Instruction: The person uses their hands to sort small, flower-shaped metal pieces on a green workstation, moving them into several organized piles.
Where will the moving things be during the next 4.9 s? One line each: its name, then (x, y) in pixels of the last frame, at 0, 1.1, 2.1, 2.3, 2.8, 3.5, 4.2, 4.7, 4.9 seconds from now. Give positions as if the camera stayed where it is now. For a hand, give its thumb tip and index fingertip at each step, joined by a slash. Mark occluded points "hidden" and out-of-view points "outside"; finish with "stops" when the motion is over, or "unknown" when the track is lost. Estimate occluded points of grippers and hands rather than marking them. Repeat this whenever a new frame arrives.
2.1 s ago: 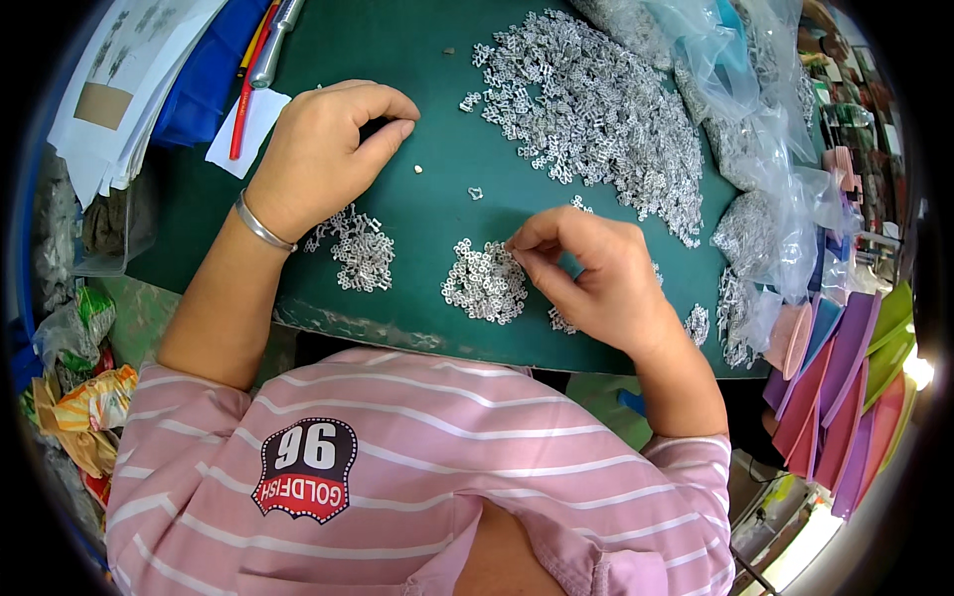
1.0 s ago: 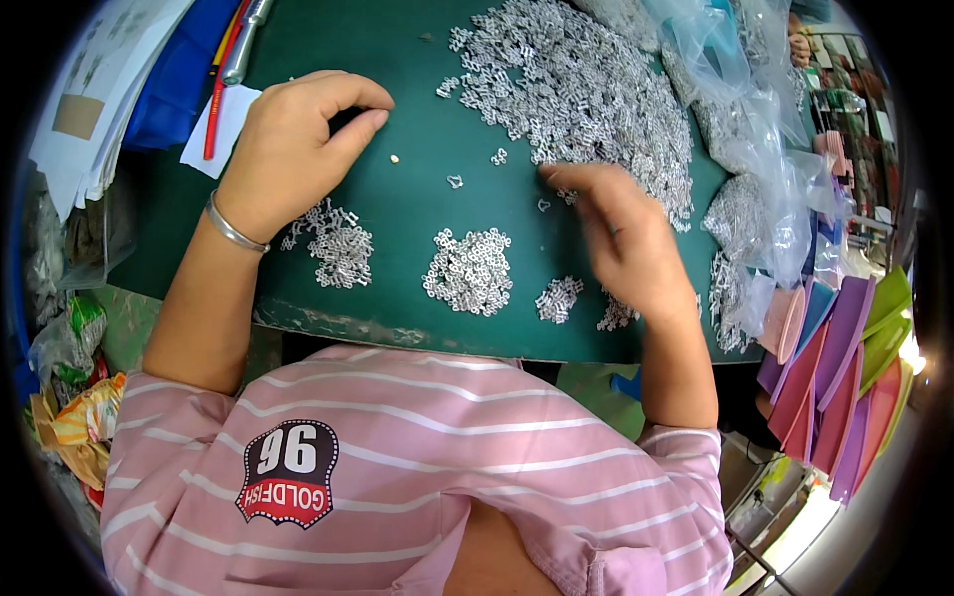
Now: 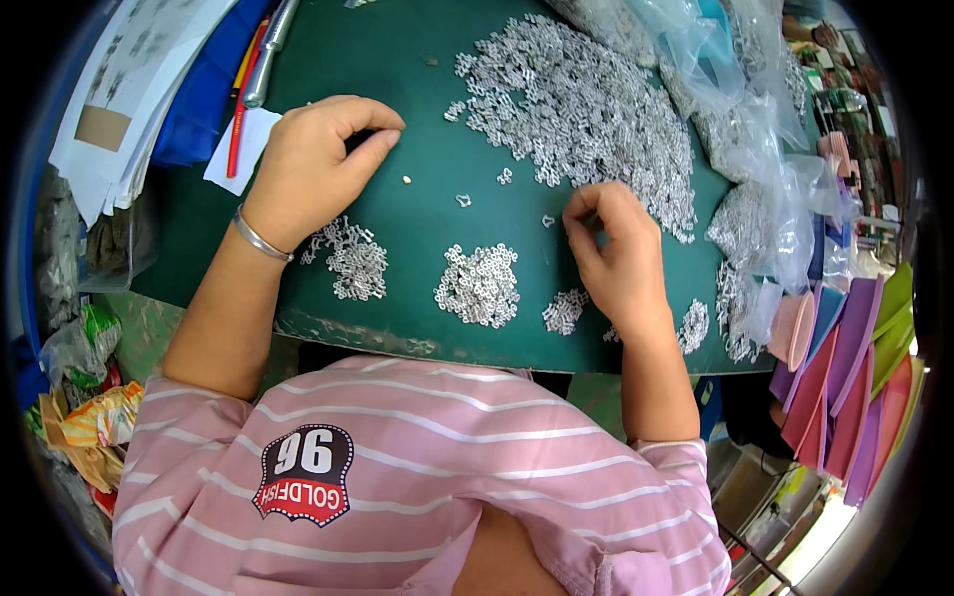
heart-shaped metal piece: (464, 200) (464, 200) (464, 200) (464, 200) (464, 200) hidden hidden (441, 239) (447, 222)
heart-shaped metal piece: (547, 221) (547, 221) (547, 221) (547, 221) (507, 214) (456, 207) (429, 216) (439, 212) (445, 197)
flower-shaped metal piece: (504, 176) (504, 176) (612, 238) hidden hidden hidden hidden hidden hidden
left hand: (385, 133)/(389, 125) (351, 125)/(354, 116) (378, 132)/(381, 123) (368, 134)/(373, 123) (379, 130)/(382, 123) (429, 196)/(464, 183) (397, 226)/(425, 196) (395, 213)/(437, 192) (397, 186)/(443, 175)
right hand: (573, 224)/(573, 213) (766, 354)/(769, 353) (619, 245)/(628, 234) (657, 274)/(663, 264) (559, 232)/(561, 218) (518, 192)/(519, 182) (493, 205)/(495, 193) (531, 173)/(508, 146) (551, 175)/(527, 148)

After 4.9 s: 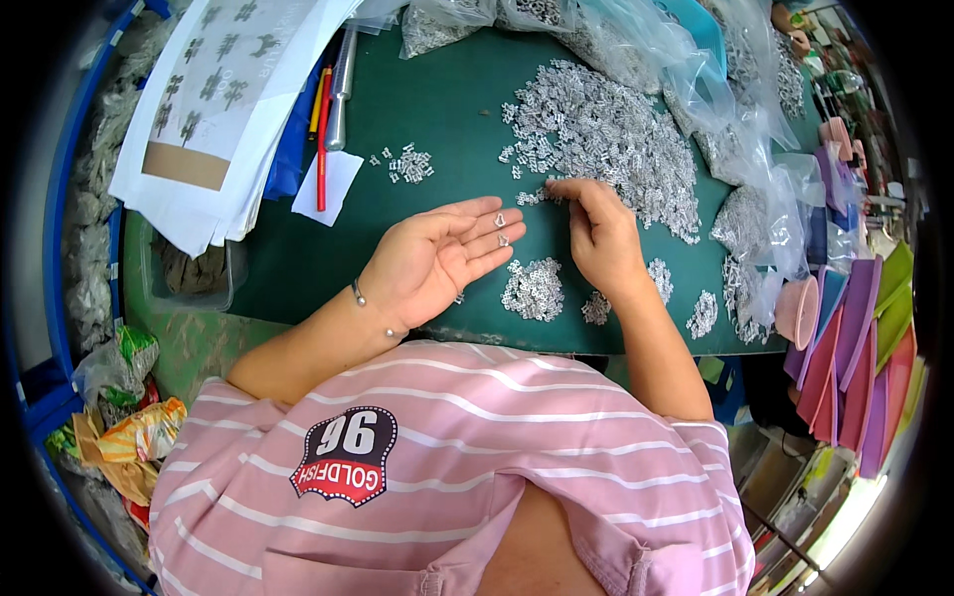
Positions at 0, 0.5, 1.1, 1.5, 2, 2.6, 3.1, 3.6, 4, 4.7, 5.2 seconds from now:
heart-shaped metal piece: (504, 241) (515, 222) (520, 220) hidden hidden hidden hidden hidden hidden hidden hidden
heart-shaped metal piece: (499, 221) (509, 201) (513, 201) hidden hidden hidden hidden hidden hidden hidden hidden
handful of small metal pieces: hidden hidden hidden (511, 212) (502, 208) (509, 209) (512, 205) (515, 200) (512, 206) (439, 159) (481, 186)
left hand: (469, 217)/(498, 204) (470, 188)/(508, 180) (481, 185)/(514, 181) (483, 193)/(511, 190) (475, 191)/(504, 187) (481, 189)/(512, 188) unknown
right hand: (581, 199)/(561, 179) (554, 154)/(560, 147) (552, 185)/(560, 176) (564, 185)/(566, 175) (556, 141)/(559, 133) (561, 141)/(564, 134) (558, 133)/(560, 126) (559, 151)/(572, 145) (547, 146)/(555, 141) (538, 160)/(529, 152) (553, 132)/(557, 125)

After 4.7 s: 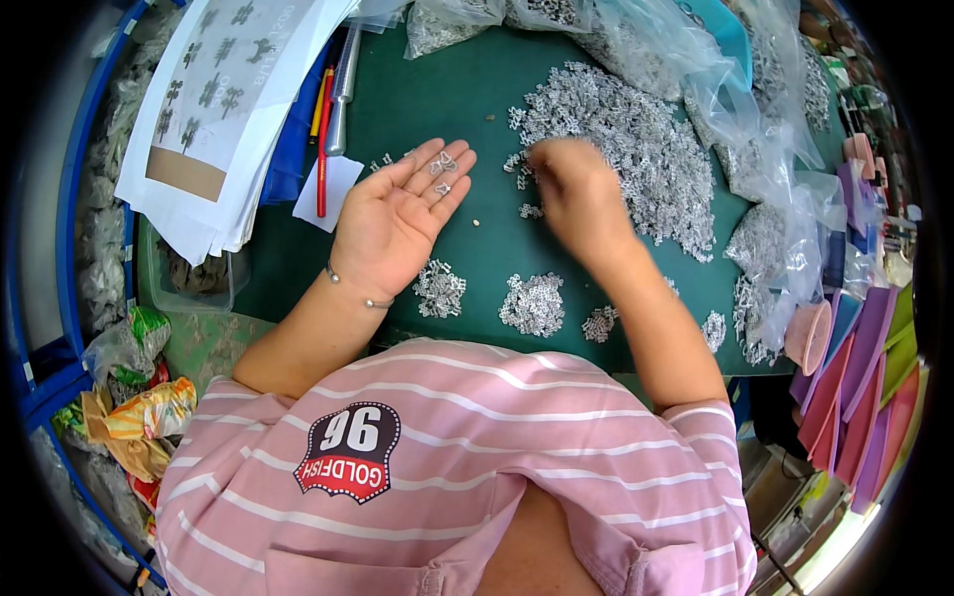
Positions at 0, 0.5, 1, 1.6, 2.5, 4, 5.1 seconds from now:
handful of small metal pieces: (443, 167) (485, 196) (497, 202) (492, 207) hidden (496, 220) (500, 218)
left hand: (411, 160)/(441, 143) (453, 181)/(485, 171) (464, 184)/(500, 178) (460, 188)/(494, 180) unknown
right hand: (546, 170)/(537, 161) (565, 140)/(569, 132) (531, 175)/(540, 165) (539, 159)/(540, 151) (566, 205)/(560, 198) (551, 217)/(553, 212) (545, 200)/(554, 194)

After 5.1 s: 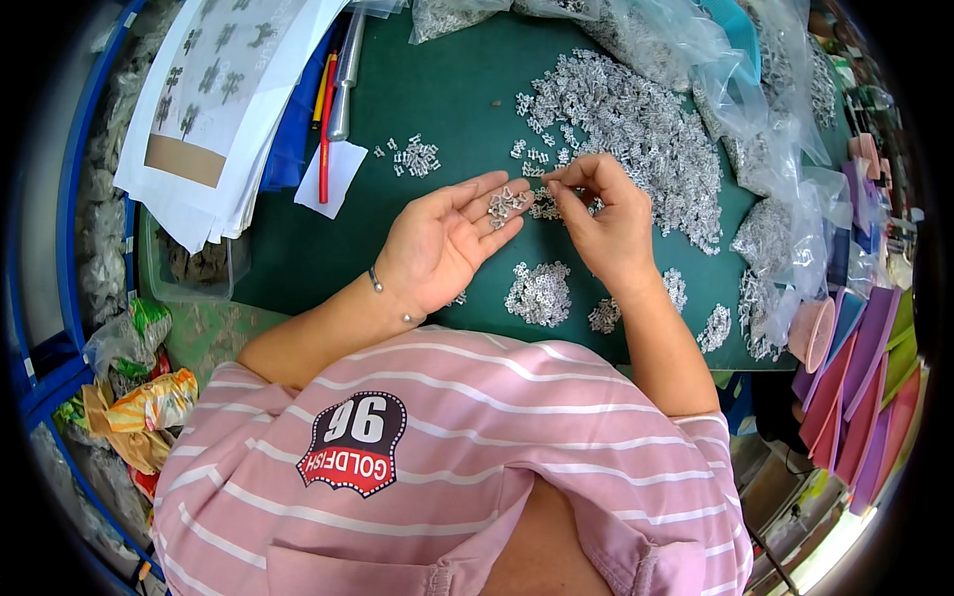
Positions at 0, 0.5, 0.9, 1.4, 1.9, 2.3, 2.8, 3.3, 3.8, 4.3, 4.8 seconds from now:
handful of small metal pieces: (505, 206) (498, 203) (498, 204) (505, 207) (509, 197) outside hidden hidden hidden hidden hidden
small silver metal piece: hidden hidden hidden hidden hidden hidden hidden (583, 236) (592, 232) (609, 245) (594, 213)
left hand: (469, 185)/(503, 177) (467, 183)/(497, 173) (467, 183)/(497, 173) (472, 183)/(505, 177) (484, 183)/(508, 169) outside outside outside (548, 172)/(571, 194) (560, 189)/(593, 220) (574, 200)/(597, 199)
right hand: (552, 188)/(561, 182) (574, 200)/(578, 195) (563, 208)/(571, 201) (548, 201)/(558, 201) (630, 225)/(643, 238) (655, 239)/(670, 254) (677, 271)/(689, 283) (616, 243)/(620, 231) (596, 232)/(611, 228) (616, 244)/(646, 229) (652, 240)/(669, 244)

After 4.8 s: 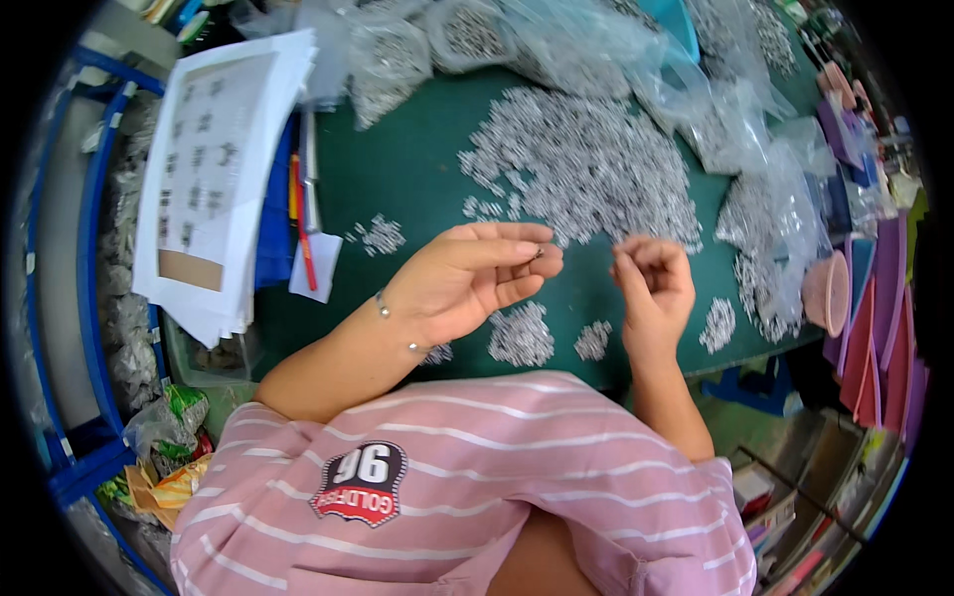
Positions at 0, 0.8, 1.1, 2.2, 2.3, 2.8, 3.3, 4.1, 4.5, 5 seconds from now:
left hand: (517, 245)/(544, 236) (376, 21)/(398, 15) (384, 154)/(395, 121) (380, 173)/(383, 152) stops
right hand: (619, 258)/(636, 257) (565, 289)/(551, 280) (572, 272)/(560, 260) (572, 263)/(572, 258) (569, 279)/(569, 272) (559, 293)/(557, 289) (563, 295)/(555, 285) (508, 294)/(499, 291) (515, 263)/(513, 252) (482, 282)/(474, 278)

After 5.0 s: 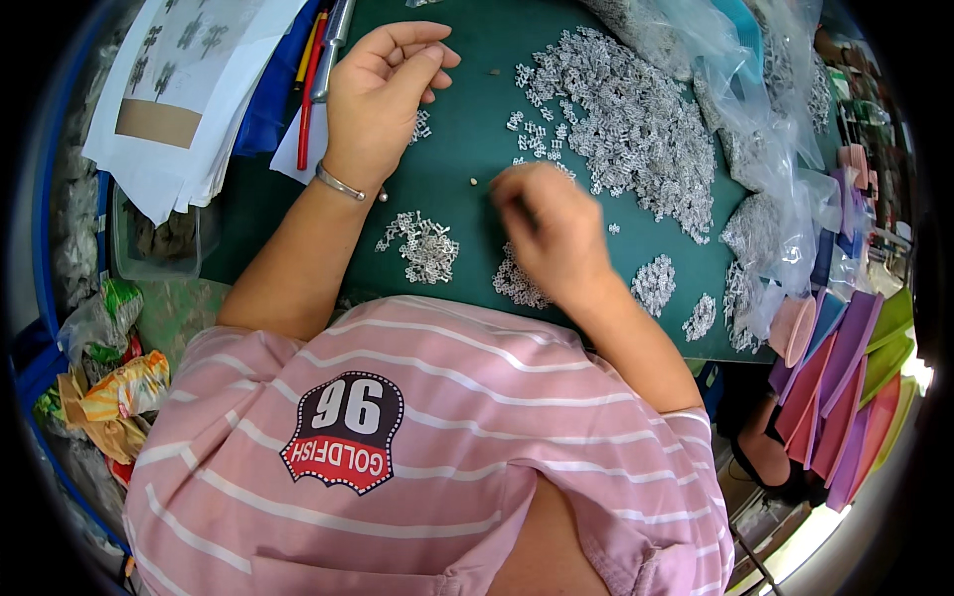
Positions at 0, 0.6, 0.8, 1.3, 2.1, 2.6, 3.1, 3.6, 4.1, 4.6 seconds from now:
left hand: (434, 50)/(445, 30) (446, 57)/(455, 38) (482, 82)/(493, 64) (547, 148)/(554, 140) (537, 137)/(539, 138) (557, 186)/(566, 179) (542, 167)/(548, 159) (534, 179)/(544, 168) (498, 149)/(504, 138) (477, 129)/(480, 120)
right hand: (507, 205)/(504, 198) (572, 175)/(576, 166) (550, 173)/(550, 163) (683, 264)/(684, 258) (615, 241)/(621, 237) (655, 223)/(665, 218) (557, 274)/(560, 264) (598, 214)/(593, 195) (596, 217)/(602, 209) (608, 188)/(609, 178)

